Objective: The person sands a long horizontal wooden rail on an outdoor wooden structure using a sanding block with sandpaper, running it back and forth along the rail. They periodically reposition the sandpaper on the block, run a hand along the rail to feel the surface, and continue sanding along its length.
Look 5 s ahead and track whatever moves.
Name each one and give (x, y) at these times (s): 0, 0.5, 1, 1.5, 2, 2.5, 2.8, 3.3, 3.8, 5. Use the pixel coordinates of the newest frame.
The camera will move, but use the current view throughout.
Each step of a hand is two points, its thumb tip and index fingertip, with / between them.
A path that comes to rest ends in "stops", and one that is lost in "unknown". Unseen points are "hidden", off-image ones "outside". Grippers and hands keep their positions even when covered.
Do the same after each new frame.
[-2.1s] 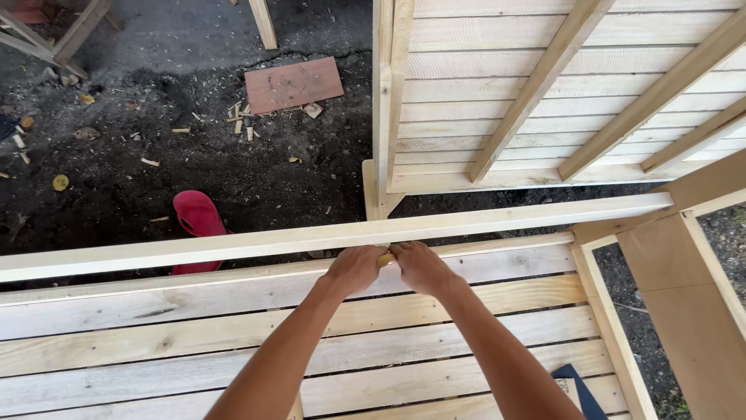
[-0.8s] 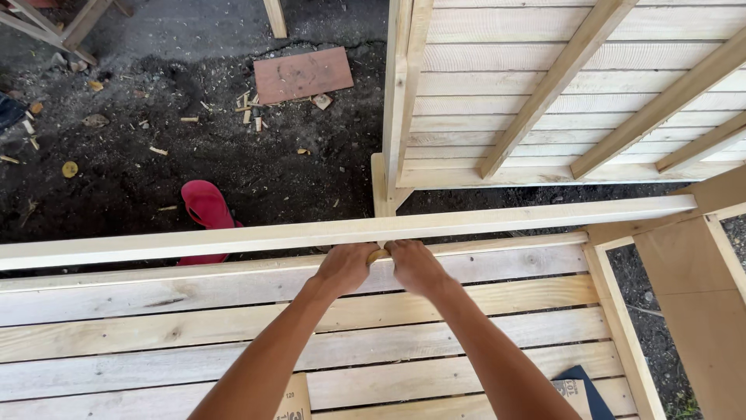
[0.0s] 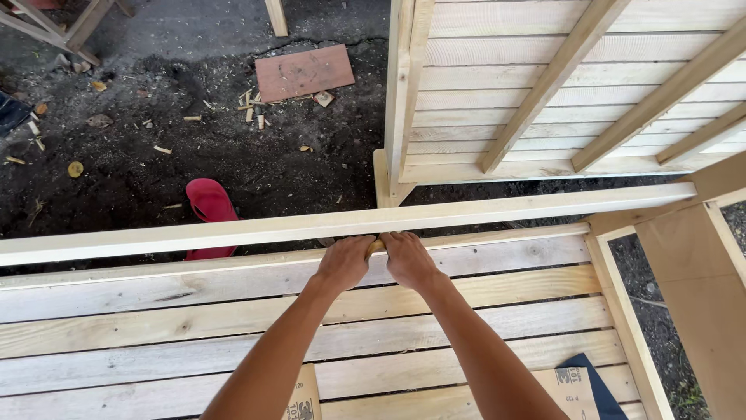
small piece of sandpaper (dark grit, tan backing): (375, 246) (403, 260) (406, 262) (400, 263) (387, 261) (372, 254) (366, 248) (376, 247) (356, 240) (314, 238)
left hand: (362, 255)/(370, 246) (387, 267)/(398, 246) (391, 263)/(403, 242) (386, 262)/(401, 237) (372, 264)/(386, 241) (355, 260)/(366, 244) (346, 257)/(355, 242) (359, 257)/(369, 242) (340, 252)/(346, 250) (303, 248)/(311, 231)
right hand: (397, 253)/(383, 242) (425, 264)/(409, 242) (428, 265)/(411, 241) (419, 264)/(407, 238) (406, 263)/(395, 240) (390, 256)/(381, 240) (396, 270)/(396, 246) (409, 257)/(428, 232) (397, 250)/(415, 233) (533, 252)/(549, 239)

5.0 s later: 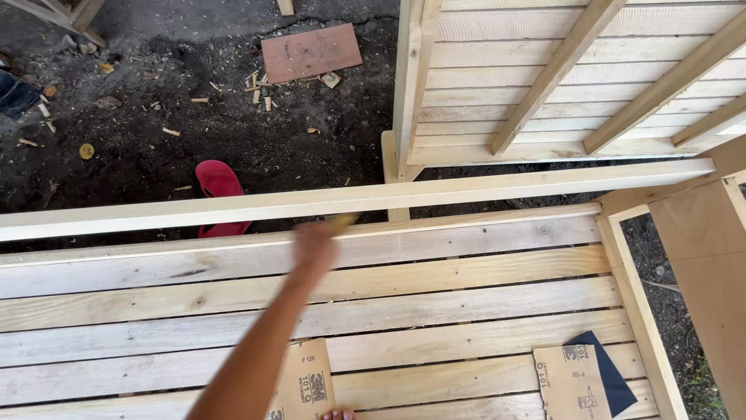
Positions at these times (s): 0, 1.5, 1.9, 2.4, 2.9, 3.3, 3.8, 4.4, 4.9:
small piece of sandpaper (dark grit, tan backing): (336, 225) (385, 224) (376, 232) (360, 230) (295, 228) (245, 240) (233, 236) (93, 357) (254, 366)
left hand: (324, 236)/(332, 218) (366, 238)/(378, 224) (352, 250)/(364, 232) (344, 238)/(360, 222) (300, 234)/(304, 232) (249, 250)/(249, 223) (248, 247)/(235, 219) (166, 326)/(121, 305) (293, 240)/(287, 238)
right hand: (583, 241)/(599, 227) (546, 208)/(565, 136) (486, 216)/(510, 182) (479, 214)/(506, 180) (481, 210)/(510, 178) stops

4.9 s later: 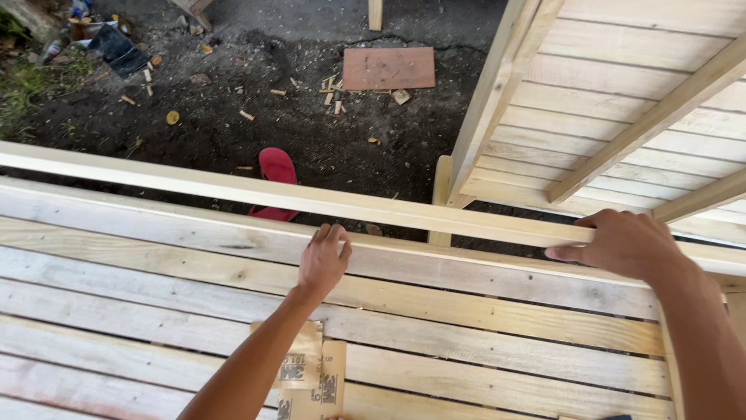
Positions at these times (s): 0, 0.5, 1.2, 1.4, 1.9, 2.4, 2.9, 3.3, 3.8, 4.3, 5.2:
small piece of sandpaper (dark grit, tan backing): (296, 354) (296, 354) (296, 354) (296, 354) (365, 330) (421, 325) (410, 333) (407, 326) (408, 314) (426, 327) hidden
left hand: (343, 242)/(338, 238) (339, 236)/(336, 238) (372, 340)/(367, 332) (303, 384)/(300, 347) (340, 318)/(339, 320) (405, 311)/(400, 307) (409, 312)/(408, 316) (400, 304)/(400, 313) (413, 306)/(409, 318) (427, 313)/(428, 293) (388, 224)/(395, 213)
right hand: (542, 259)/(585, 231) (545, 259)/(587, 230) (544, 257)/(589, 232) (542, 255)/(577, 219) (387, 345)/(403, 307) (430, 323)/(440, 292) (422, 329)/(416, 312) (414, 343)/(412, 336) (420, 338)/(418, 329) (434, 330)/(447, 290) (517, 203)/(535, 223)

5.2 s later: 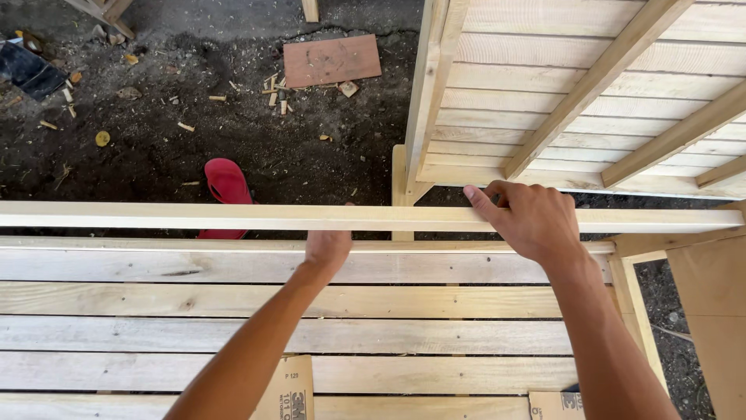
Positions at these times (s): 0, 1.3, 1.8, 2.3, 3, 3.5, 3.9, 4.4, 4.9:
left hand: (350, 226)/(356, 214) (301, 239)/(292, 235) (309, 234)/(308, 220) (369, 245)/(363, 229) (344, 246)/(340, 243) (365, 239)/(367, 236) (372, 248)/(373, 239) (348, 248)/(352, 249) (332, 245)/(331, 240)
right hand: (467, 192)/(490, 209) (479, 179)/(500, 207) (480, 170)/(509, 207) (496, 189)/(524, 237) (494, 196)/(519, 237) (491, 193)/(510, 238) stops

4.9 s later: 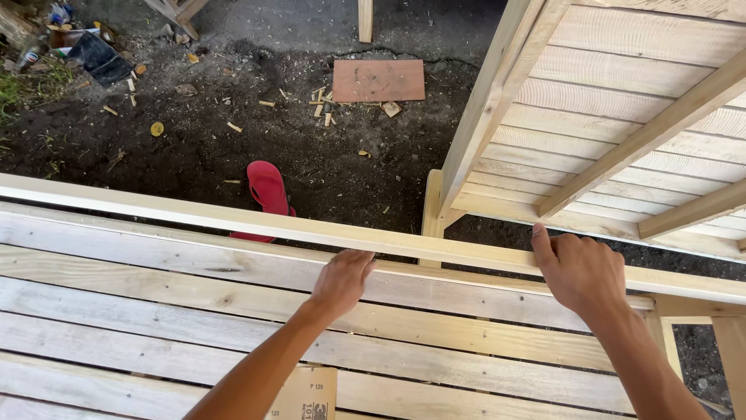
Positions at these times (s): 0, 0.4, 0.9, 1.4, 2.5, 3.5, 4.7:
small piece of sandpaper (dark grit, tan backing): hidden (353, 259) hidden hidden hidden hidden (267, 347)
left hand: (364, 258)/(363, 253) (348, 257)/(351, 253) (328, 253)/(332, 250) (301, 236)/(305, 236) (336, 244)/(333, 236) (400, 272)/(385, 284) (254, 345)/(260, 333)
right hand: (538, 229)/(549, 274) (539, 229)/(548, 273) (543, 227)/(552, 269) (545, 223)/(554, 255) (500, 224)/(525, 249) (502, 209)/(509, 216) (530, 191)/(543, 211)

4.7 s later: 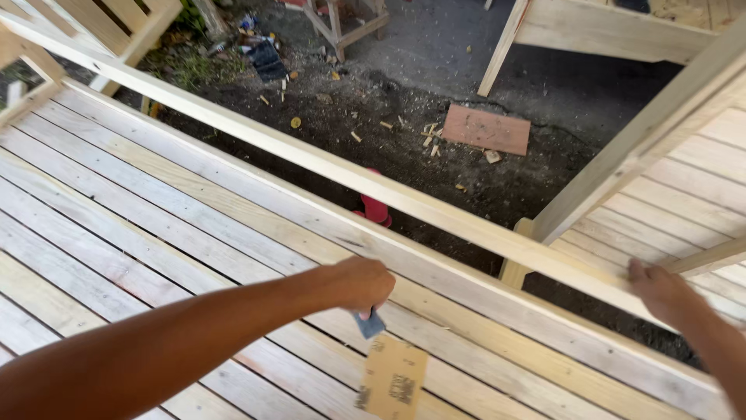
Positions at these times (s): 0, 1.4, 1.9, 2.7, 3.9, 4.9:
small piece of sandpaper (dark grit, tan backing): (369, 322) hidden (460, 280) (447, 271) (402, 249) (383, 239)
left hand: (360, 316)/(366, 308) (373, 304)/(370, 298) (311, 312)/(309, 288) (319, 321)/(313, 291) stops
right hand: (631, 261)/(637, 284) (477, 278)/(477, 272) (458, 285)/(463, 274) (445, 273)/(447, 265) (404, 255)/(405, 253) (383, 249)/(384, 236)

